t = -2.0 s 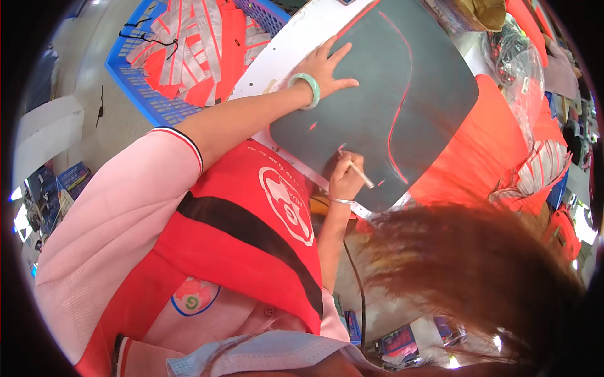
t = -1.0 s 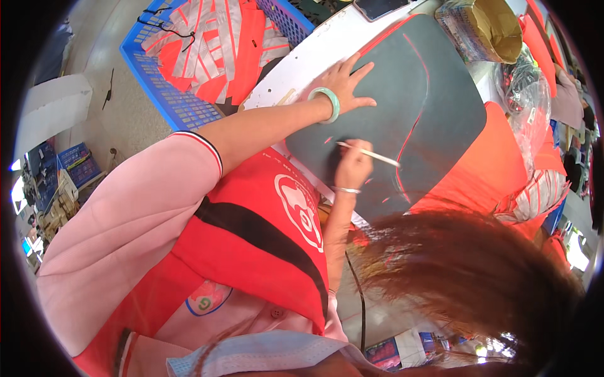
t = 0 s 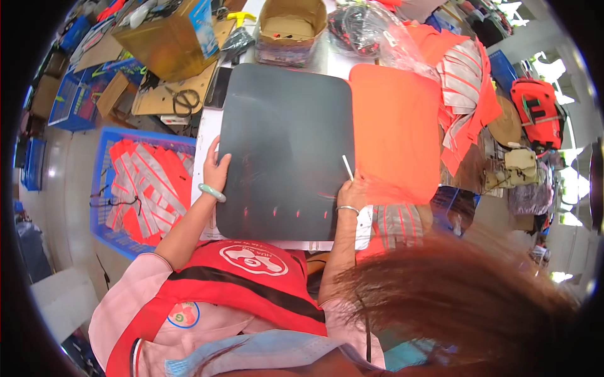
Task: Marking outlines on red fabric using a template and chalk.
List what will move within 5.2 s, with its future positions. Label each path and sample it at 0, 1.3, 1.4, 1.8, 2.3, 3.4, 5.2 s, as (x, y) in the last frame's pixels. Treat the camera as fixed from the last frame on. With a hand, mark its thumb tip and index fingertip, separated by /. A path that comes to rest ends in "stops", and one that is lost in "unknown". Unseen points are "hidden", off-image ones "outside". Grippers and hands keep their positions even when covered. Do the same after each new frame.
dark gray slotted template: (286, 151) (276, 154) (279, 153) (280, 154) (279, 154) (281, 165) (288, 161)
white chalk pencil: (348, 170) (404, 145) (428, 142) (447, 141) (447, 148) (377, 187) (361, 207)
red fabric panel: hidden (379, 148) (391, 150) (399, 135) (397, 136) (390, 143) (390, 143)
red fabric panel: hidden hidden hidden (344, 170) (344, 170) (352, 183) hidden
left hand: (230, 156)/(221, 138) (211, 160)/(204, 144) (215, 159)/(207, 144) (214, 161)/(207, 146) (216, 162)/(210, 148) (220, 158)/(208, 144) (240, 150)/(230, 136)
right hand: (351, 182)/(358, 170) (400, 149)/(400, 149) (426, 144)/(425, 146) (445, 145)/(447, 147) (443, 151)/(445, 154) (371, 189)/(371, 184) (358, 207)/(362, 199)

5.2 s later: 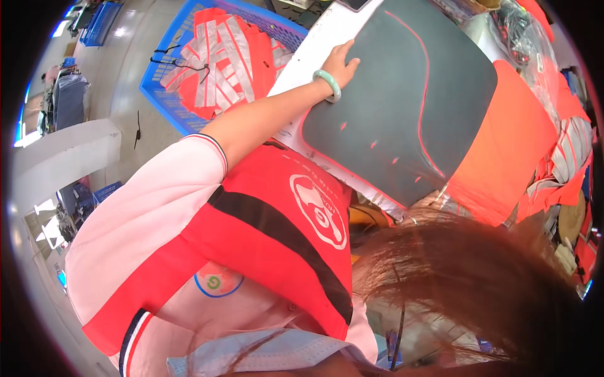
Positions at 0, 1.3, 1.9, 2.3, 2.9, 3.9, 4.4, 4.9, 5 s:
dark gray slotted template: (404, 102) (406, 114) (401, 115) (398, 113) (402, 115) (405, 116) (407, 114) stops
white chalk pencil: (441, 193) (441, 194) (442, 206) (442, 207) (441, 205) (422, 199) (409, 188) (410, 183) (408, 183)
left hand: (358, 61)/(352, 41) (374, 70)/(349, 42) (369, 70)/(344, 41) unknown
right hand: (439, 191)/(446, 186) (436, 193)/(441, 189) (438, 196)/(441, 187) (437, 198)/(440, 188) (435, 197)/(439, 187) (423, 189)/(419, 186) (409, 178)/(406, 175) (402, 171)/(399, 169) (403, 168)/(400, 165)

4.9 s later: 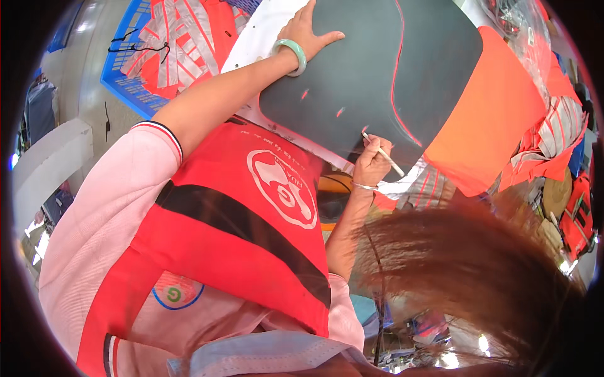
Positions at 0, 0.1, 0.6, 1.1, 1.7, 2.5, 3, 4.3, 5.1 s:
dark gray slotted template: (376, 75) (377, 76) (379, 78) (378, 68) (376, 53) (372, 50) (356, 44) stops
white chalk pencil: (383, 154) (380, 155) (358, 144) (333, 124) (428, 120) (440, 122) (434, 111) (425, 105) (429, 131)
red fabric panel: hidden hidden hidden hidden hidden hidden (434, 87) (445, 91) (426, 108)
left hand: (343, 33)/outside (343, 35)/outside (346, 39)/(315, 3) (348, 41)/(317, 4) (340, 40)/(311, 5) (289, 11)/outside (275, 7)/outside (271, 9)/outside (272, 9)/outside
right hand: (374, 141)/(371, 138) (374, 138)/(372, 134) (352, 125)/(351, 123) (321, 107)/(320, 106) (415, 121)/(414, 112) (435, 126)/(445, 127) (425, 117)/(436, 119) (423, 119)/(439, 117) (424, 138)/(429, 137)

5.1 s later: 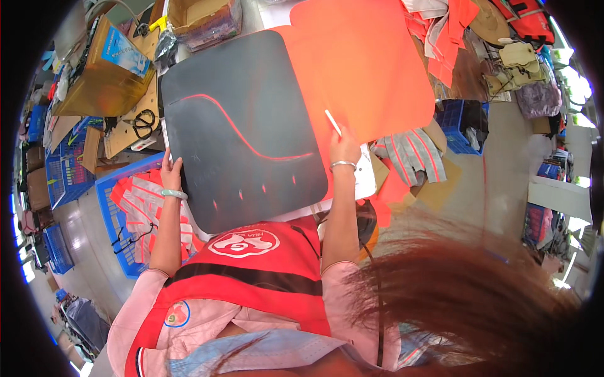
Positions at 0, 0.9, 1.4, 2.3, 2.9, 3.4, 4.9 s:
dark gray slotted template: (242, 130) (242, 129) (244, 128) (240, 130) (248, 121) (247, 125) (263, 142)
white chalk pencil: (334, 123) (343, 170) (345, 166) (294, 101) (428, 55) (423, 54) (348, 160)
red fabric panel: (314, 113) (323, 121) (325, 120) (297, 82) (366, 72) (367, 65) (341, 74)
left hand: (179, 158)/(171, 146) (329, 162)/(327, 165) (327, 162)/(325, 167) (173, 165)/(175, 164) (189, 164)/(188, 160) (186, 169)/(177, 160) (201, 152)/(191, 134)
right hand: (336, 132)/(340, 126) (327, 176)/(336, 162) (333, 174)/(338, 161) (303, 106)/(307, 108) (427, 58)/(428, 63) (420, 57)/(423, 57) (346, 164)/(351, 151)

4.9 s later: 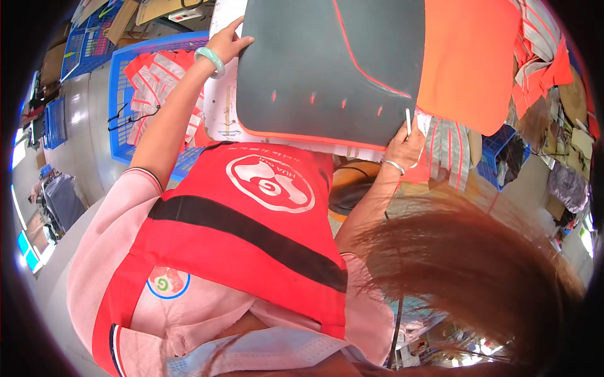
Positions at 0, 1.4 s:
dark gray slotted template: (330, 58) (328, 40)
left hand: (251, 40)/(246, 18) (264, 39)/(255, 17)

